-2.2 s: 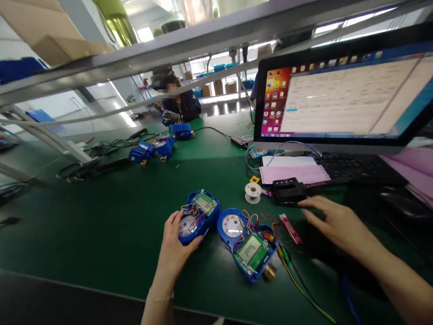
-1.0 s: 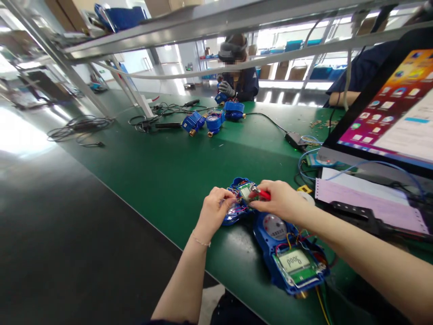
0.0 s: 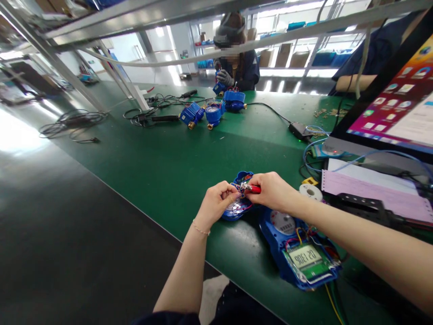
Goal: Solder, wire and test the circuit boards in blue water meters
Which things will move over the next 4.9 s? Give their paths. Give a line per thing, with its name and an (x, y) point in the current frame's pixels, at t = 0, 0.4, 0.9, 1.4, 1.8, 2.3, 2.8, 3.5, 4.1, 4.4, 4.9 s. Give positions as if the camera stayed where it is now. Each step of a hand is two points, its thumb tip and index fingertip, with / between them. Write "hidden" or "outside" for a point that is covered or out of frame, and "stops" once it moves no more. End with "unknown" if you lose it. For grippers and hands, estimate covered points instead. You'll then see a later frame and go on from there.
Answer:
blue water meter with open circuit board: (239, 197) (240, 197) (247, 196) stops
red lighter: (252, 190) (271, 185) (250, 227) (237, 222) (234, 221) (241, 224) (239, 219) (238, 219) (238, 219) (240, 221) (242, 223)
left hand: (240, 194)/(237, 196) (236, 197)/(235, 192) (233, 201)/(235, 203) (228, 195)/(231, 197) (227, 196)/(230, 197) stops
right hand: (251, 195)/(249, 197) (254, 189)/(248, 188) (251, 204)/(243, 229) (239, 204)/(235, 223) (236, 206)/(228, 217) (241, 202)/(236, 224) (237, 206)/(237, 224) stops

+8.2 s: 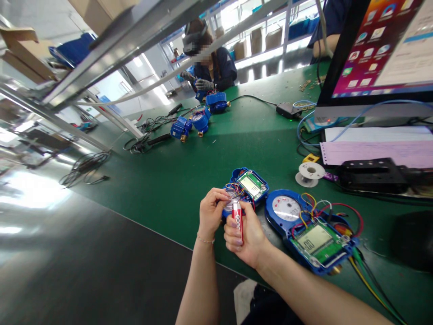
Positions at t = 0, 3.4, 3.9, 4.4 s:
blue water meter with open circuit board: (245, 191) (220, 109) stops
blue water meter with open circuit board: (309, 231) (348, 233) (307, 236) (296, 229)
red lighter: (237, 221) hidden outside hidden
left hand: (226, 198)/(228, 202) (320, 238)/(363, 195) (292, 249)/(293, 215) (274, 233)/(276, 215)

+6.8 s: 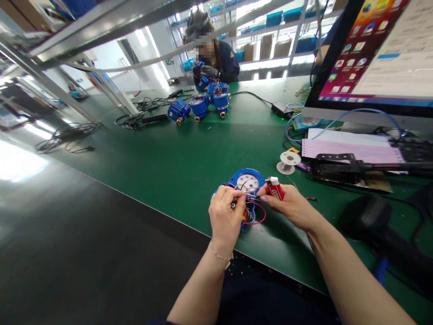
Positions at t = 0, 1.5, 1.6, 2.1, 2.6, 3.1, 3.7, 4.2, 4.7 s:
red lighter: (275, 189) (284, 216) (288, 209) (282, 194) (278, 206) (271, 230) (268, 219) stops
left hand: (243, 195)/(244, 197) (247, 199)/(248, 201) (247, 200)/(248, 202) (247, 201)/(250, 203) (248, 200)/(249, 203) (248, 205)/(251, 205) (247, 202)/(251, 200) stops
right hand: (258, 196)/(258, 200) (266, 210)/(259, 218) (267, 207)/(262, 208) (263, 195)/(261, 197) (277, 200)/(273, 229) (267, 207)/(271, 239) (263, 200)/(267, 228) stops

